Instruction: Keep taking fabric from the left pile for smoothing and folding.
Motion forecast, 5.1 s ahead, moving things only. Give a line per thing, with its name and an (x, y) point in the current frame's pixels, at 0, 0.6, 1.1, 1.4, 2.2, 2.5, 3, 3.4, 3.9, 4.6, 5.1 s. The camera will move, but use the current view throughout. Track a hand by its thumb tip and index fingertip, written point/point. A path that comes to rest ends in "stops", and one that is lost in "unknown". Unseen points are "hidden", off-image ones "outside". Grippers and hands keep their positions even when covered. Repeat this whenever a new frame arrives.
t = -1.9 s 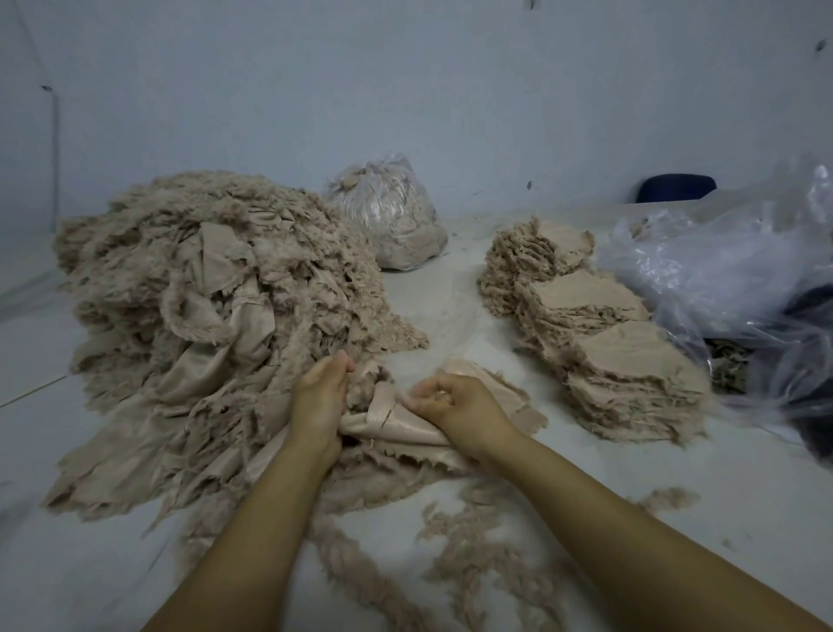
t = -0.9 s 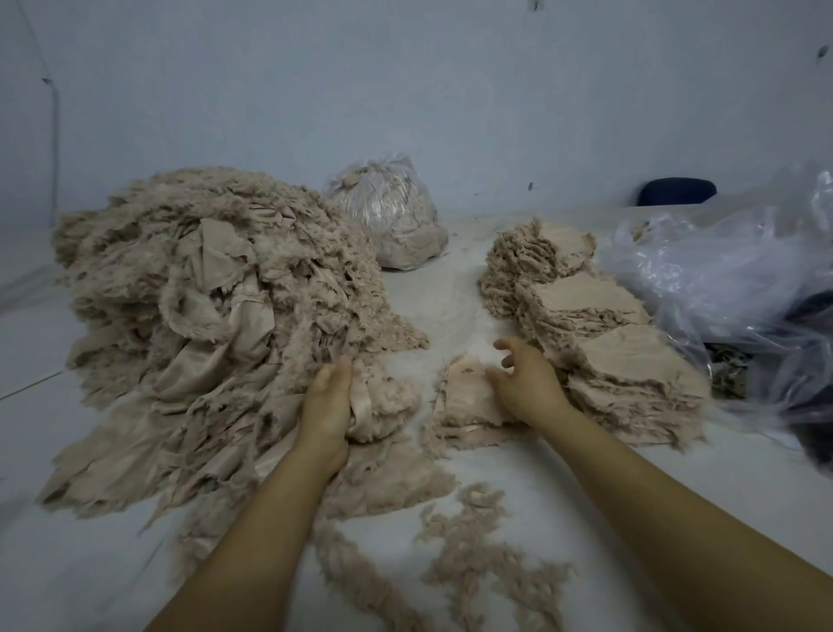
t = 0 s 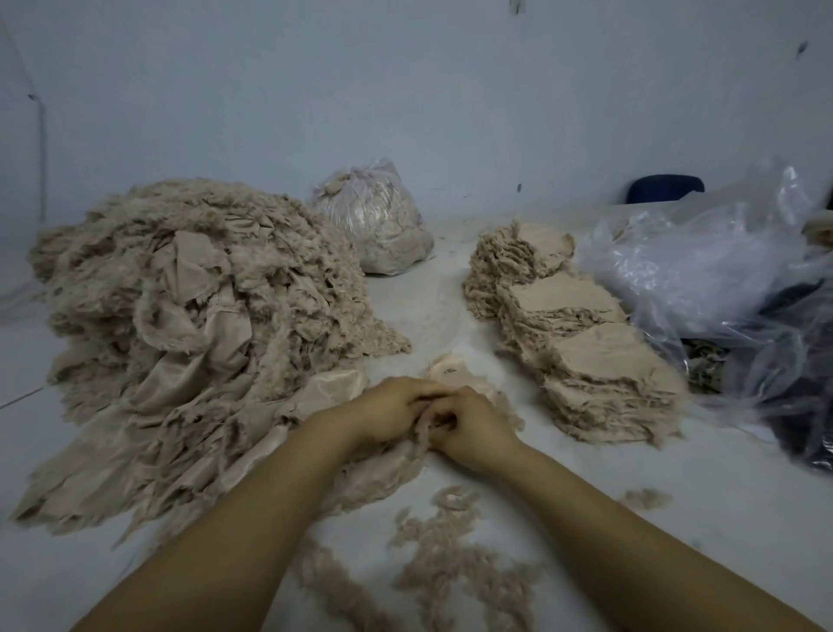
beige fabric piece: (466, 383) (469, 400) (455, 405) (455, 405) (455, 405) (455, 405) hidden hidden hidden hidden hidden
beige fabric piece: (377, 474) (369, 482) (357, 469) (355, 478) (411, 435) (421, 449) (430, 418) (412, 408) (424, 396) (453, 380) (457, 385)
beige fabric piece: hidden hidden hidden hidden hidden hidden hidden hidden hidden (383, 407) (385, 459)
left hand: (427, 399)/(454, 387) (422, 431)/(444, 427) (341, 448)/(365, 442) (347, 433)/(350, 428) (406, 415)/(389, 379) (355, 390)/(367, 394) (435, 377)/(435, 398) (387, 346)/(383, 370) (401, 345)/(401, 366) (376, 424)/(357, 424) (404, 414)/(389, 395)
right hand: (426, 431)/(417, 431) (503, 445)/(463, 452) (440, 447)/(432, 469) (406, 481)/(423, 489) (415, 449)/(431, 429) (426, 453)/(437, 423) (410, 433)/(419, 391) (418, 480)/(416, 445) (458, 372)/(462, 380) (436, 419)/(436, 401) (467, 411)/(453, 398)

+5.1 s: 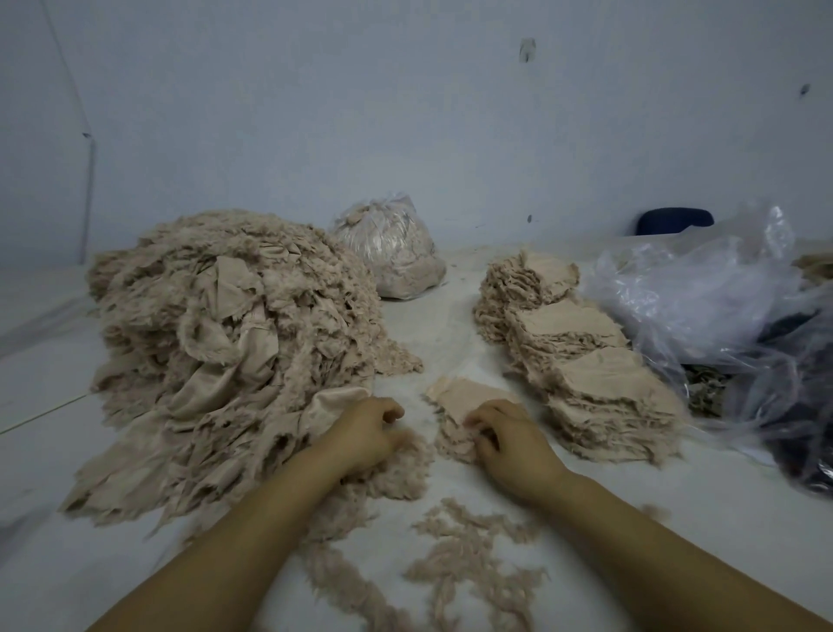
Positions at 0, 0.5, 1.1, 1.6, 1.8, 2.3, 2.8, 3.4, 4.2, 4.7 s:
beige fabric piece: (466, 400) (492, 402) hidden hidden hidden hidden hidden hidden hidden hidden
beige fabric piece: (398, 466) (405, 441) (465, 442) (389, 432) (420, 437) (425, 408) (461, 400) (477, 390) (477, 390) hidden
beige fabric piece: hidden hidden hidden hidden hidden hidden hidden (410, 448) (415, 428) (436, 438)
left hand: (416, 427)/(402, 410) (382, 386)/(381, 408) (423, 415)/(414, 419) (383, 373)/(376, 402) (420, 417)/(396, 401) (401, 405)/(408, 384) (376, 406)/(370, 387) (389, 378)/(403, 386) (404, 398)/(405, 398) (391, 403)/(386, 404)
right hand: (475, 425)/(462, 413) (424, 403)/(435, 417) (457, 396)/(451, 406) (432, 453)/(464, 481) (434, 383)/(437, 410) (451, 368)/(444, 381) (475, 402)/(474, 378) (429, 411)/(432, 423) (436, 401)/(428, 409) (442, 400)/(435, 409)

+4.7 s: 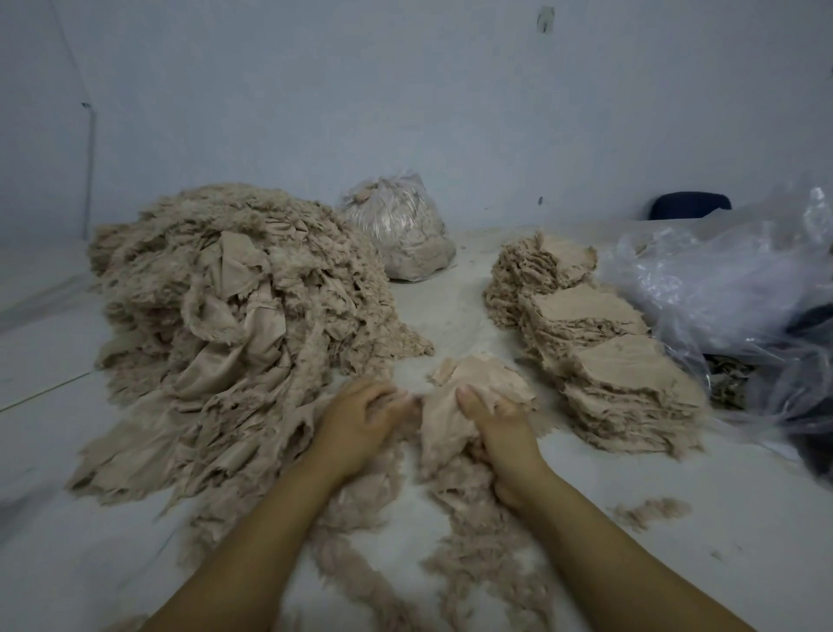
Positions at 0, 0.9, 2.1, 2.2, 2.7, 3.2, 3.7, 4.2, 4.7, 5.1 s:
beige fabric piece: (448, 427) (433, 378) (461, 389) (456, 386) (446, 420) (463, 404) (450, 381) (465, 375) (493, 390) (506, 384)
left hand: (401, 390)/(396, 391) (411, 337)/(412, 357) (451, 358)/(461, 341) (445, 355)/(449, 335) (484, 388)/(484, 386) (453, 361)/(459, 365) (415, 331)/(423, 332) (419, 315)/(409, 324) (504, 482)/(491, 451) (450, 397)/(452, 409)
right hand: (455, 389)/(447, 398) (454, 392)/(477, 428) (480, 393)/(479, 390) (485, 395)/(491, 392) (479, 392)/(496, 376) (484, 387)/(497, 402) (474, 402)/(481, 409) (509, 381)/(514, 383) (524, 420)/(519, 409) (453, 418)/(466, 427)

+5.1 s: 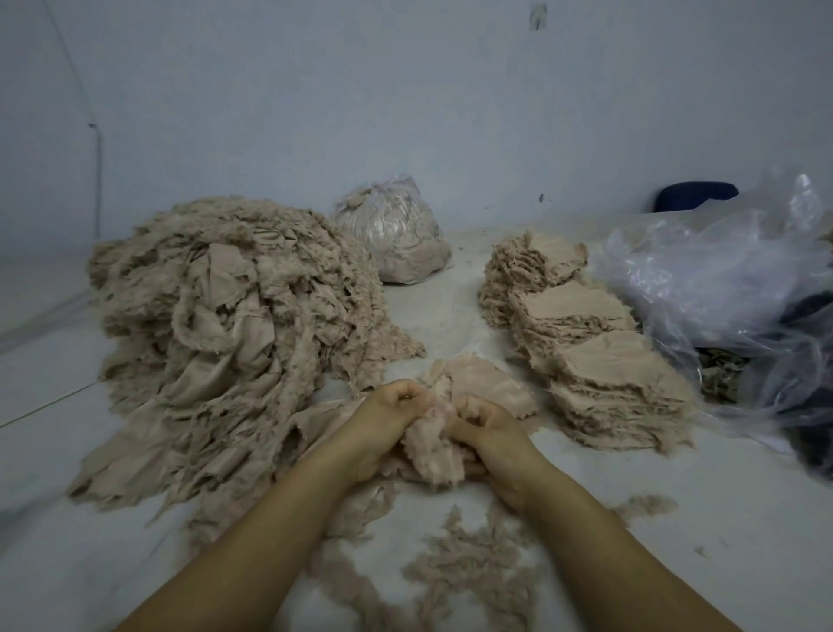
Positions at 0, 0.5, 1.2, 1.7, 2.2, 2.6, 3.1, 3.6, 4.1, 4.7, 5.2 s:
beige fabric piece: (435, 440) (436, 406) (414, 428) (427, 443) (472, 402) (484, 381) (484, 381) hidden hidden hidden hidden
beige fabric piece: hidden hidden hidden hidden (403, 450) (424, 454) (434, 424) (469, 410) (471, 386) (471, 386) hidden
beige fabric piece: hidden hidden hidden hidden (373, 505) (373, 505) (373, 505) (339, 484) (383, 466) (393, 456) (390, 440)
left hand: (433, 397)/(434, 408) (395, 376)/(406, 378) (405, 389)/(422, 387) (431, 396)/(443, 411) (441, 356)/(439, 357) (429, 406)/(432, 416) (432, 445)/(401, 448) (383, 425)/(374, 450) (410, 400)/(403, 426) (398, 409)/(395, 431) (416, 393)/(433, 423)
right hand: (436, 417)/(448, 426) (470, 428)/(462, 422) (441, 390)/(440, 413) (486, 380)/(482, 415) (521, 384)/(513, 402) (447, 395)/(442, 421) (445, 389)/(449, 414) (488, 373)/(496, 371) (420, 411)/(433, 436) (425, 408)/(427, 430) (442, 384)/(431, 397)

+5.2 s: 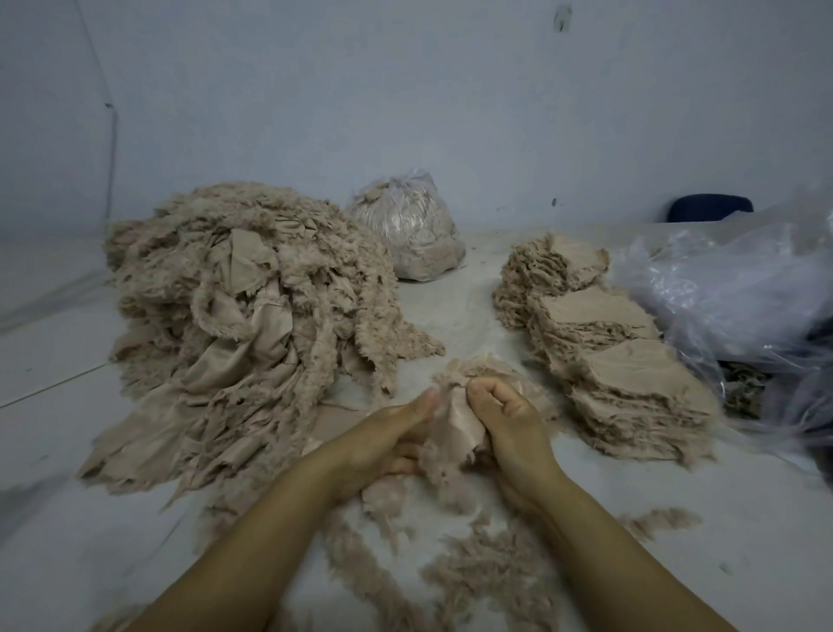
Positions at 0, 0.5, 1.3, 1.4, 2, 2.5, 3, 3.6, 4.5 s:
beige fabric piece: (450, 440) (470, 419) (462, 395) (471, 387) (493, 383) (513, 399) hidden hidden hidden
small stack of beige fabric pieces: (505, 381) (505, 381) (505, 381) (505, 381) (505, 381) (511, 417) (507, 374) (485, 397) (473, 391)
left hand: (441, 392)/(454, 424) (444, 376)/(448, 388) (422, 345)/(431, 354) (423, 342)/(436, 355) (452, 327)/(463, 337) (491, 391)/(479, 376) (490, 341)/(475, 330) (468, 377)/(468, 378) (425, 335)/(451, 384)
right hand: (468, 384)/(454, 396) (505, 376)/(492, 405) (434, 404)/(440, 453) (433, 420)/(445, 454) (474, 376)/(487, 402) (495, 386)/(512, 401) (510, 340)/(521, 331) (486, 393)/(520, 359) (508, 349)/(491, 344)

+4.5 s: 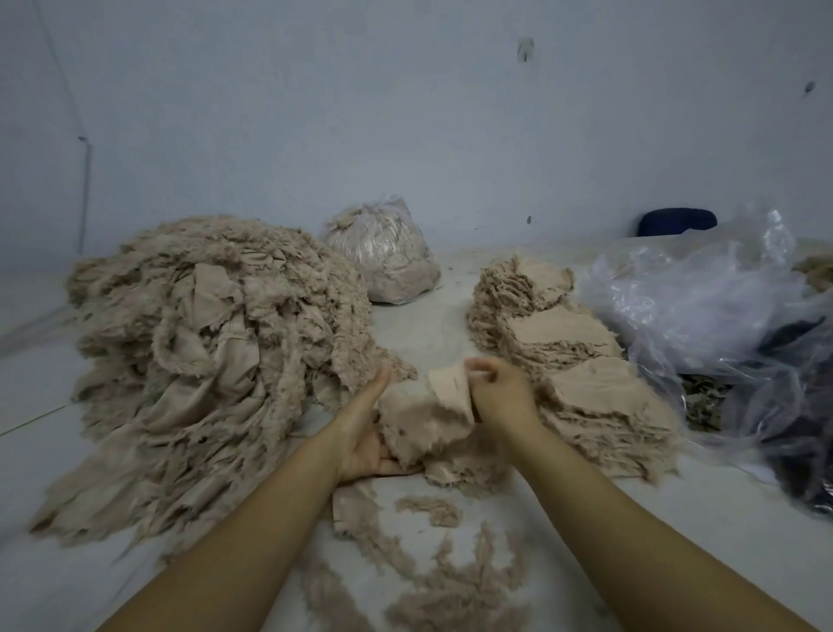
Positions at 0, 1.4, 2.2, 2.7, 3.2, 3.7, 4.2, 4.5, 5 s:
small stack of beige fabric pieces: (432, 420) (450, 428) (574, 368) (571, 377) (598, 373) stops
beige fabric piece: hidden hidden (351, 456) (351, 456) (360, 481) (390, 469) (375, 460) (390, 453) (418, 432)
left hand: (391, 363)/(421, 409) (436, 411)/(439, 407) (557, 375)/(558, 364) (515, 368)/(519, 374) (328, 472)/(360, 428) (392, 448)/(403, 437) (401, 395)/(400, 388) (397, 390)/(376, 429) (411, 432)/(371, 448)
right hand: (474, 373)/(457, 368) (467, 393)/(487, 391) (601, 348)/(608, 326) (586, 361)/(590, 347) (497, 496)/(474, 490) (411, 421)/(415, 436) (400, 434)/(405, 429) (413, 412)/(417, 427) (466, 392)/(465, 405)

